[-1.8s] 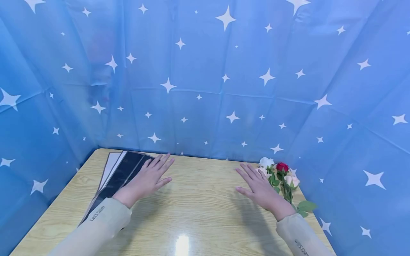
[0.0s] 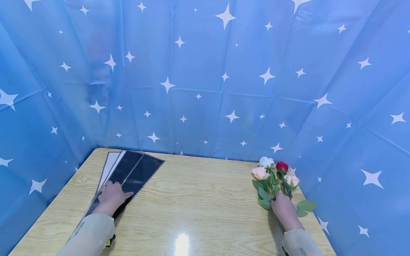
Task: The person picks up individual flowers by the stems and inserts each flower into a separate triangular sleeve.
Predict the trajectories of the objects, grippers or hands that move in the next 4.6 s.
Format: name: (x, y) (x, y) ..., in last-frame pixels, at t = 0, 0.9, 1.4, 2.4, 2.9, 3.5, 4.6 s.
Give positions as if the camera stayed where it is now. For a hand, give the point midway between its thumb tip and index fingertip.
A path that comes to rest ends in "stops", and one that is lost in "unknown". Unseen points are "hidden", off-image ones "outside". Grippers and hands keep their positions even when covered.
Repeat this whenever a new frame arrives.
peach rose: (267, 194) (267, 194) (267, 194) (263, 189) (253, 180) (247, 173) (248, 164)
black triangular flower sleeve: (118, 198) (118, 197) (118, 198) (128, 201) (147, 198) (158, 196) (165, 190)
left hand: (128, 191) (128, 191) (128, 187) (137, 168) (146, 158) (156, 158) (170, 156)
right hand: (279, 204) (278, 201) (276, 202) (271, 191) (259, 179) (251, 175) (252, 167)

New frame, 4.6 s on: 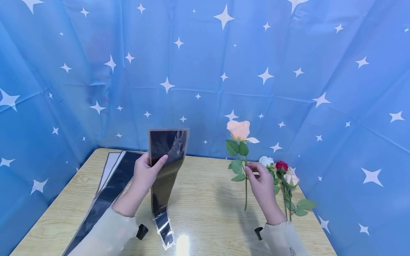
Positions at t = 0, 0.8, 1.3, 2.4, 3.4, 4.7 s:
peach rose: (245, 161) (246, 146) (251, 141) (273, 132) (253, 136) (226, 146)
black triangular flower sleeve: (163, 186) (163, 194) (168, 198) (167, 201) (168, 202) (170, 204)
left hand: (170, 155) (184, 166) (185, 168) (191, 172) (193, 173) (196, 177)
right hand: (251, 166) (249, 151) (255, 148) (271, 131) (253, 137) (228, 148)

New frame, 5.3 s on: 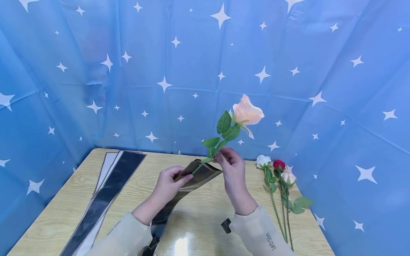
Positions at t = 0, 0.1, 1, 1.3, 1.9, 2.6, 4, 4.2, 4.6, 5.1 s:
peach rose: (217, 148) (216, 147) (211, 151) (208, 153) (208, 153) (208, 156) (202, 163) (202, 163) (200, 164) (199, 167)
right hand: (222, 151) (223, 149) (224, 147) (221, 149) (228, 145) (234, 143) (225, 147) (225, 147) (222, 145) (219, 149)

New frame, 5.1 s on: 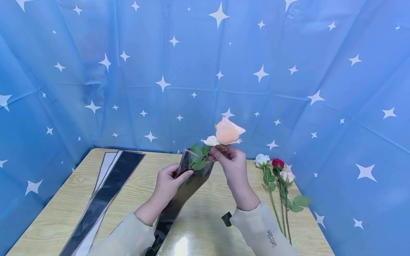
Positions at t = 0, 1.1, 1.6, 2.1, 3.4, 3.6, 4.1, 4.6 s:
peach rose: (197, 166) (194, 168) (192, 169) (190, 173) (188, 176) (186, 176) (184, 181) (184, 180)
left hand: (195, 174) (194, 170) (196, 168) (195, 167) (193, 166) stops
right hand: (218, 149) (218, 148) (215, 151) (212, 156) (223, 139) (220, 141) (212, 145) (213, 145)

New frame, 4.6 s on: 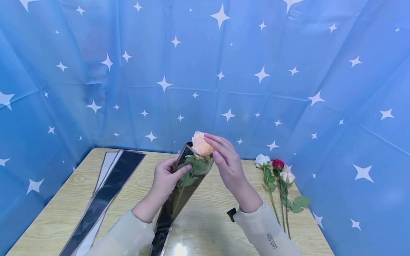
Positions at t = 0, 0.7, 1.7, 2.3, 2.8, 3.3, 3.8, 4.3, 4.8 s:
peach rose: (185, 180) (183, 184) (181, 188) (180, 190) (180, 186) (182, 184) (186, 182) (198, 175) (206, 175)
black triangular flower sleeve: (177, 197) (177, 196) (178, 196) (178, 196) (178, 192) (181, 190) (185, 189) (197, 183) (202, 189)
left hand: (195, 162) (193, 161) (193, 160) (194, 160) (189, 155) (184, 149) (183, 151) (190, 194) (195, 211)
right hand: (214, 145) (210, 150) (204, 153) (205, 155) (218, 148) (208, 160) (211, 159) (226, 152) (232, 151)

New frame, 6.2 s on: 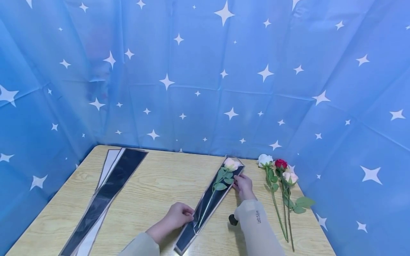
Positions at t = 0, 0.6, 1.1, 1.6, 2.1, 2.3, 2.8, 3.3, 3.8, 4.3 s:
black triangular flower sleeve: (104, 196) (104, 196) (104, 196) (104, 196) (104, 196) (104, 196) (103, 196) (103, 194) (101, 193) (95, 190)
left hand: (199, 218) (201, 217) (202, 216) (176, 200) (134, 182) (122, 180) (107, 188) (107, 191) (102, 186) (95, 179)
right hand: (244, 175) (241, 175) (240, 174) (253, 180) (269, 191) (276, 195) (281, 202) (281, 203) (280, 203) (277, 199)

